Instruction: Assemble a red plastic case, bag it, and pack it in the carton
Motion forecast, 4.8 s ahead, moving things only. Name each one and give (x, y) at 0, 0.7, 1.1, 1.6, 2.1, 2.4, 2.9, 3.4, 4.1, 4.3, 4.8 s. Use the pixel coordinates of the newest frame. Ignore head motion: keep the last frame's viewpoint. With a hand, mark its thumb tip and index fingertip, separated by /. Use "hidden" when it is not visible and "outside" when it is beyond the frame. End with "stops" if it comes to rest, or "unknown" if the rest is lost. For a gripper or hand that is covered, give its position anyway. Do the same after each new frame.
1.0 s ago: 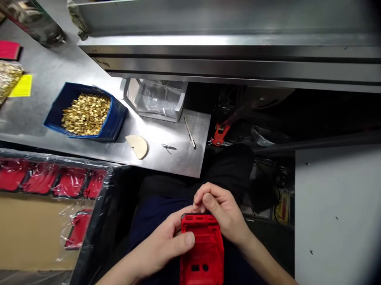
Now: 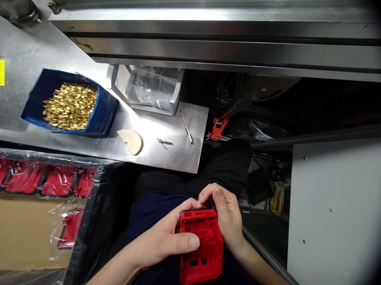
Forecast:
red plastic case with black trim: (201, 246) (200, 244) (200, 243) (199, 242) (198, 240) (196, 242) (189, 244) (195, 230) (196, 232) (197, 232) (198, 236)
small metal nail clipper: (164, 143) (164, 143) (164, 143) (164, 143) (164, 143) (164, 143) (162, 144) (199, 205) (192, 206) (193, 205) (188, 207)
left hand: (199, 244)/(204, 218) (199, 240)/(203, 218) (199, 233)/(202, 216) (198, 229)/(202, 214) (198, 227)/(205, 209) (192, 239)/(208, 199) (175, 267)/(197, 197) (193, 235)/(202, 192) (197, 229)/(201, 194) (193, 228)/(202, 194) (196, 231)/(208, 196)
right hand: (215, 188)/(202, 205) (214, 186)/(204, 205) (217, 184)/(204, 202) (218, 183)/(208, 197) (206, 191)/(188, 191) (207, 153)/(201, 158) (162, 149)/(162, 145) (206, 215)/(198, 205) (199, 210)/(191, 206) (201, 214)/(192, 207) (199, 214)/(190, 208)

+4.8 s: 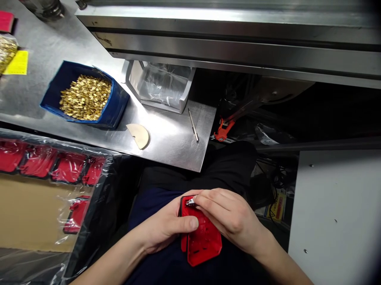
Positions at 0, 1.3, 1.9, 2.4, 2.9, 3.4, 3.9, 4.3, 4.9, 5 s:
red plastic case with black trim: (201, 230) (189, 233) (188, 235) (189, 236) (189, 236) (182, 238) (188, 210) (195, 208) (193, 221) (194, 223)
small metal nail clipper: (192, 203) (186, 202) (184, 205) (184, 204) (191, 195) (172, 139) stops
left hand: (200, 225)/(211, 194) (182, 226)/(206, 201) (180, 228)/(204, 204) (180, 228)/(205, 206) (176, 229)/(205, 205) (179, 234)/(192, 190) (187, 188)/(191, 185) (185, 178)/(196, 182) (177, 194)/(179, 192) (178, 195)/(177, 194)
right hand: (202, 210)/(194, 203) (198, 209)/(189, 205) (195, 209)/(189, 210) (195, 208)/(191, 208) (199, 200)/(194, 195) (169, 144)/(173, 137) (191, 246)/(197, 237) (195, 238)/(193, 233) (206, 238)/(198, 245) (203, 242)/(198, 248)

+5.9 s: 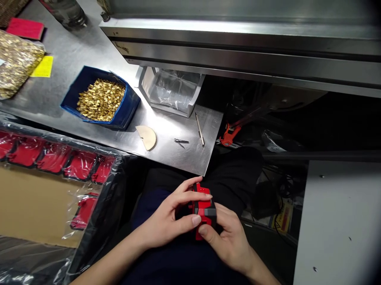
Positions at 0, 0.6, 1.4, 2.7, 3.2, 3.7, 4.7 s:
red plastic case with black trim: (204, 211) (202, 210) (203, 205) (200, 198) (197, 199) (196, 192) (137, 212)
left hand: (202, 222)/(210, 198) (206, 199)/(211, 194) (204, 227)/(210, 190) (203, 219)/(209, 190) (203, 229)/(205, 183) (205, 218)/(195, 171) (105, 201)/(142, 176)
right hand: (200, 230)/(195, 225) (200, 211)/(195, 216) (201, 210)/(197, 213) (202, 186)/(198, 199) (203, 184)/(198, 193) (205, 196)/(200, 203) (177, 166)/(174, 168)

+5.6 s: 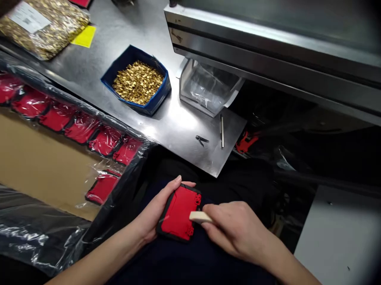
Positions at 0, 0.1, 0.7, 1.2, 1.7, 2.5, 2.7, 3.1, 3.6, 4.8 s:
red plastic case with black trim: (179, 212) (181, 216) (181, 217) (180, 218) (180, 218) (179, 217) (178, 216) (177, 214) (165, 200) (178, 183)
beige half-round pad: (200, 217) (188, 222) (196, 215) (190, 218) (192, 225) (183, 222) (189, 225) (182, 201) (177, 118) (177, 118)
orange air blow gun: (246, 142) (246, 142) (246, 142) (246, 142) (246, 142) (246, 142) (246, 142) (246, 142) (246, 142) (216, 202)
left hand: (183, 177)/(194, 185) (189, 180)/(197, 190) (191, 183)/(197, 194) (190, 183)/(197, 194) (194, 184)/(199, 194) (188, 182)/(196, 193) (188, 181)/(196, 194) (187, 180)/(195, 196) (152, 178)/(169, 175) (191, 177)/(189, 166)
right hand: (205, 225)/(208, 228) (197, 229)/(202, 232) (201, 228)/(206, 233) (199, 228)/(200, 235) (199, 232)/(200, 236) (194, 225)/(197, 230) (194, 222)/(198, 227) (192, 212)/(195, 213) (195, 127)/(196, 125) (226, 206)/(227, 202)

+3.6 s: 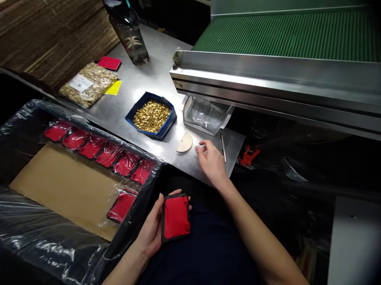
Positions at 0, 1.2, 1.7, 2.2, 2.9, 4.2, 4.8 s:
red plastic case with black trim: (176, 217) (195, 201) (208, 207) (187, 199) (213, 177) (209, 169) (209, 169)
orange air blow gun: (249, 156) (226, 217) (251, 222) (244, 212) (249, 154) stops
left hand: (165, 194)/(179, 191) (198, 192)/(196, 182) (209, 227)/(219, 188) (195, 188)/(183, 173) (222, 170)/(213, 161) (208, 111)/(204, 109) (208, 105)/(205, 107)
right hand: (198, 147)/(200, 145) (235, 221)/(236, 217) (274, 229)/(280, 233) (254, 220)/(261, 220) (252, 153)/(246, 147) (255, 192)/(254, 187) (254, 188)/(252, 185)

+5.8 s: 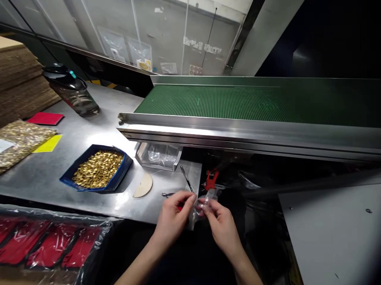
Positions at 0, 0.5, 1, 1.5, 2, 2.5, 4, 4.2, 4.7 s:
red plastic case with black trim: (179, 208) (179, 208) (179, 208) (179, 208) (179, 208) (179, 213) (200, 243) (195, 244) (199, 234)
clear plastic bag: (201, 206) (228, 228) (231, 214) (222, 228) (193, 252) (159, 257) (194, 236) (194, 236) (198, 232)
left hand: (196, 195)/(198, 197) (221, 206)/(217, 217) (235, 237)/(227, 232) (210, 220)/(209, 216) (186, 255)/(181, 257) (147, 241)/(143, 254) (190, 240)/(187, 250) (185, 231)/(184, 228) (194, 245)/(194, 254)
right hand: (202, 205)/(196, 201) (237, 224)/(228, 221) (226, 222)/(229, 228) (218, 225)/(230, 242) (197, 235)/(204, 236) (180, 223)/(178, 224) (199, 251)/(201, 253) (195, 257)/(197, 259) (197, 250)/(201, 251)

